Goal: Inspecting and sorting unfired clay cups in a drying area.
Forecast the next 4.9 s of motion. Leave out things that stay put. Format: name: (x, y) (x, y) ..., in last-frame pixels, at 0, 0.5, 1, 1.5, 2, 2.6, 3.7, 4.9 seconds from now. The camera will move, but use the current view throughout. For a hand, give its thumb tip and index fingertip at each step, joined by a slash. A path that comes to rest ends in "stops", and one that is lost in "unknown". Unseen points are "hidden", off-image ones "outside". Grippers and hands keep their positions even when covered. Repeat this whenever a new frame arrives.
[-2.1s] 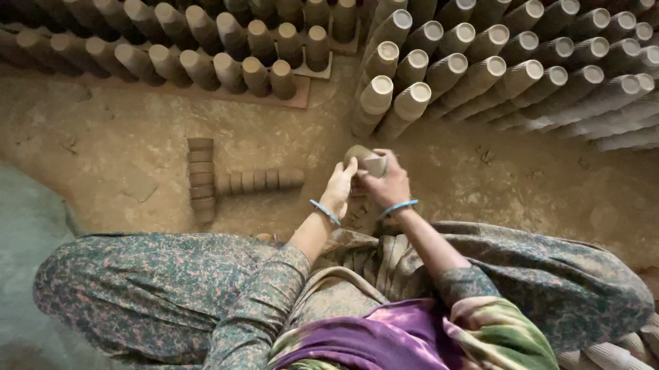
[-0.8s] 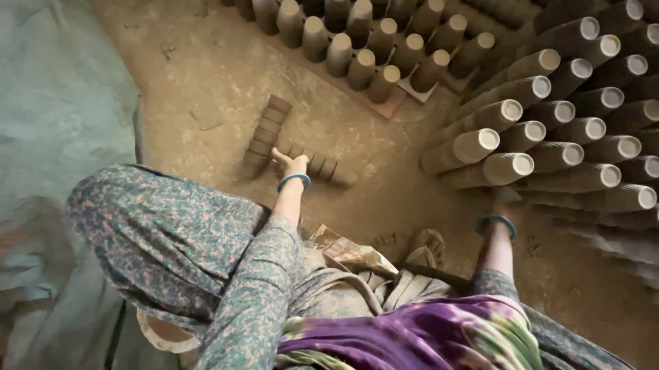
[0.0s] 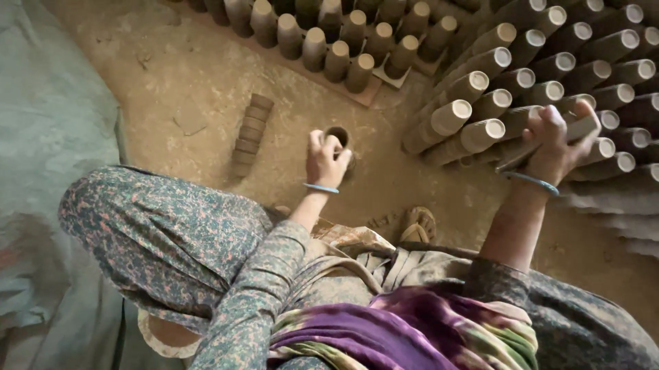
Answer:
flat rectangular shaping tool: (561, 137) (529, 129) (516, 129) (380, 155) (386, 178) (374, 182) (365, 159) (421, 152)
unfired clay cup: (336, 140) (367, 159) (379, 152) (358, 166) (379, 183) (339, 125) (351, 156) (412, 128)
left hand: (346, 148)/(335, 148) (365, 175)/(361, 167) (370, 171)/(364, 163) (342, 150)/(360, 158) (374, 162)/(381, 163) (329, 107)/(331, 121) (358, 144)/(353, 150) (383, 135)/(385, 132)
right hand: (554, 112)/(583, 106) (506, 112)/(542, 94) (491, 114)/(523, 93) (357, 161)/(386, 114) (378, 131)/(373, 126) (375, 142)/(362, 130) (344, 164)/(369, 123) (395, 148)/(424, 120)

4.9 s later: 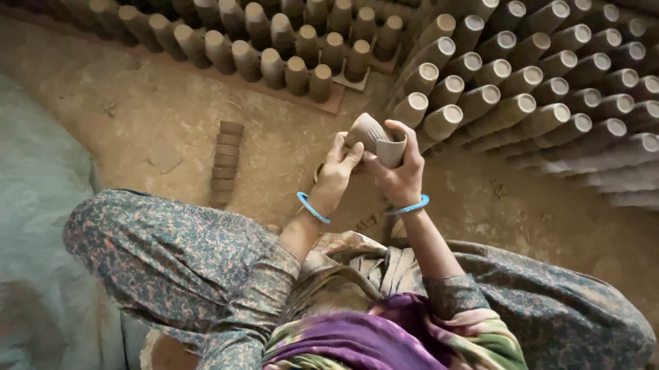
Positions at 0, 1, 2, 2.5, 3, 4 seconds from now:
flat rectangular shaping tool: (390, 154) (463, 150) (511, 139) (311, 188) (371, 172) (374, 168)
unfired clay cup: hidden (330, 175) (322, 155) (314, 178) (338, 180) (342, 182)
left hand: (354, 143)/(357, 140) (328, 194)/(320, 156) (319, 156)/(325, 143) (334, 165)/(336, 161) (324, 161)/(339, 171) (330, 161)/(343, 167)
right hand: (366, 154)/(389, 124) (449, 154)/(472, 150) (545, 110)/(555, 102) (296, 197)/(306, 145) (367, 140)/(376, 139) (363, 144)/(377, 133)

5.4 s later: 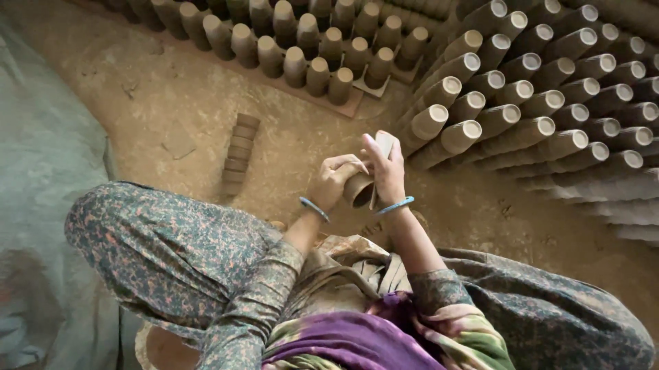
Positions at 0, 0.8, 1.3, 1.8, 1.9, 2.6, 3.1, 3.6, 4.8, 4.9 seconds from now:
flat rectangular shaping tool: (381, 154) (405, 156) (532, 145) (478, 154) (474, 153) (463, 144) (372, 165) (355, 201) (374, 188) (392, 167)
unfired clay cup: (357, 188) (384, 134) (511, 131) hidden hidden hidden hidden hidden hidden hidden
unfired clay cup: (340, 175) (340, 175) (340, 175) (343, 168) (344, 164) (346, 168) (353, 188) (355, 165) (367, 155) (352, 143)
left hand: (359, 166)/(363, 177) (364, 144)/(372, 130) (338, 198)/(325, 153) (348, 189)/(335, 158) (349, 185)/(335, 155) (329, 148)/(342, 163) (353, 171)/(358, 180) (347, 153)/(348, 154) (341, 140)/(362, 138) (330, 141)/(337, 118)
right hand: (365, 141)/(375, 131) (379, 153)/(399, 126) (502, 143)/(539, 139) (464, 157)/(496, 145) (459, 157)/(490, 144) (425, 136)/(476, 102) (354, 159)/(366, 137) (381, 148)/(338, 152) (385, 146)/(373, 142) (382, 148)/(389, 132)

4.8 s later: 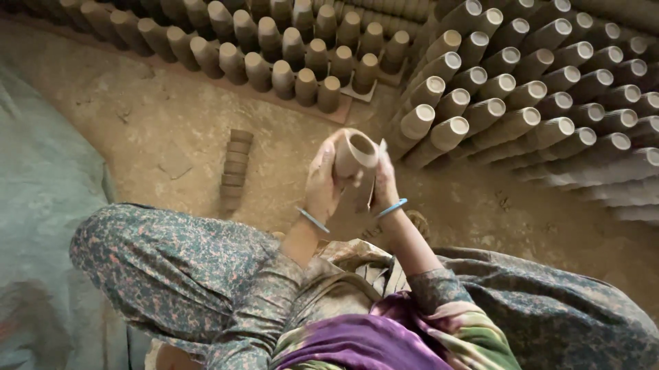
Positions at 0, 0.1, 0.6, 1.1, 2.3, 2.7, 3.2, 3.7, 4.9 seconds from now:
flat rectangular shaping tool: (369, 187) (384, 165) (480, 134) (479, 147) (432, 130) (343, 183) (352, 208) (358, 195) (511, 139)
unfired clay cup: (355, 153) (339, 142) (456, 107) (467, 143) hidden hidden hidden hidden hidden
unfired clay cup: hidden hidden (336, 169) (330, 180) (332, 164) (336, 182) (348, 189) (316, 151) (483, 136)
left hand: (332, 142)/(352, 138) (320, 142)/(327, 120) (358, 168)/(348, 144) (332, 200)/(323, 164) (310, 156)/(330, 164) (330, 168)/(343, 156) (337, 165)/(348, 178) (314, 146)/(315, 138) (335, 209)/(314, 164)
right hand: (376, 146)/(365, 143) (372, 147)/(379, 131) (450, 128)/(482, 110) (462, 153)/(488, 140) (388, 144)/(420, 95) (325, 190)/(343, 140) (370, 151)/(344, 159) (369, 139)/(342, 144) (487, 132)/(516, 124)

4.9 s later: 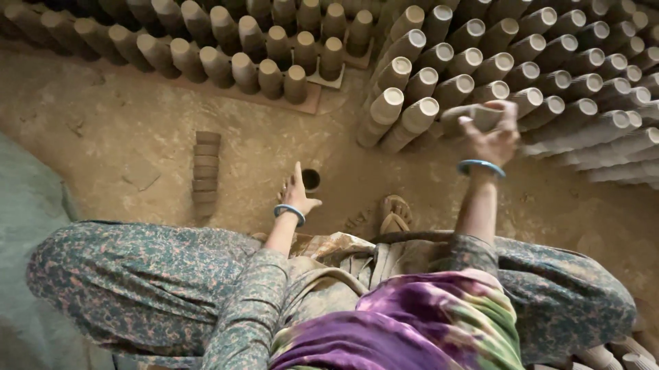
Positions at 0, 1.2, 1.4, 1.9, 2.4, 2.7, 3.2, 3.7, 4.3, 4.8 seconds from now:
flat rectangular shaping tool: (487, 120) (485, 142) (442, 117) (313, 174) (335, 202) (329, 192) (351, 154) (389, 137) (362, 153) (354, 155)
unfired clay cup: (309, 180) (307, 162) (310, 157) (308, 176) (331, 178) (320, 155) (314, 136) (356, 126) (329, 156) (326, 160)
left hand: (321, 204)/(296, 161) (302, 153)/(303, 146) (287, 145)/(304, 145) (320, 163)/(330, 166) (321, 159)/(330, 169) (314, 148)/(315, 144) (295, 135)/(315, 134) (318, 145)/(331, 149) (322, 146)/(333, 146) (322, 148)/(329, 151)
right hand: (464, 115)/(492, 105) (512, 109)/(514, 115) (428, 106)/(457, 76) (297, 184)/(310, 138) (355, 142)/(325, 150) (345, 135)/(308, 150) (330, 161)/(345, 124) (363, 143)/(374, 116) (341, 152)/(348, 132) (337, 151)/(339, 146)

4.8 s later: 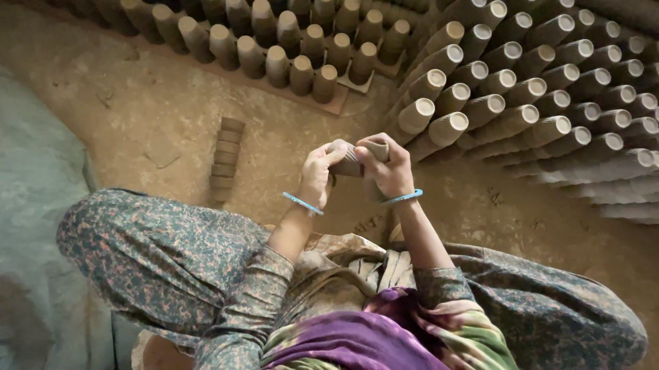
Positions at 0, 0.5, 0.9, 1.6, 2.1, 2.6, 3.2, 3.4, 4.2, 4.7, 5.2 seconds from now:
flat rectangular shaping tool: (375, 156) (366, 161) (360, 161) (374, 152) (377, 156) (525, 135) (512, 171) (509, 168) (442, 125) (356, 162) (345, 200)
unfired clay cup: (347, 158) (343, 160) (340, 160) (345, 150) (341, 147) (496, 112) (479, 128) (474, 128) (472, 131) stops
unfired clay cup: (326, 178) (326, 178) (326, 178) (326, 178) (326, 178) (326, 178) (326, 178) (327, 180) (336, 162) (347, 183) (348, 167)
left hand: (343, 147)/(350, 150) (342, 149)/(347, 151) (337, 152)/(343, 150) (337, 148)/(349, 140) (328, 140)/(340, 133) (326, 174)/(331, 160) (313, 199)/(320, 180) (316, 195)/(320, 183) (318, 143)/(332, 154) (347, 172)/(350, 174) (338, 152)/(338, 158)
right hand: (358, 151)/(361, 146) (348, 159)/(354, 151) (344, 166)/(354, 150) (354, 153)/(362, 133) (357, 160)/(364, 130) (499, 123)/(532, 99) (465, 132)/(485, 116) (466, 136)/(480, 116) (424, 123)/(441, 81) (334, 160)/(344, 132) (367, 139)/(327, 153)

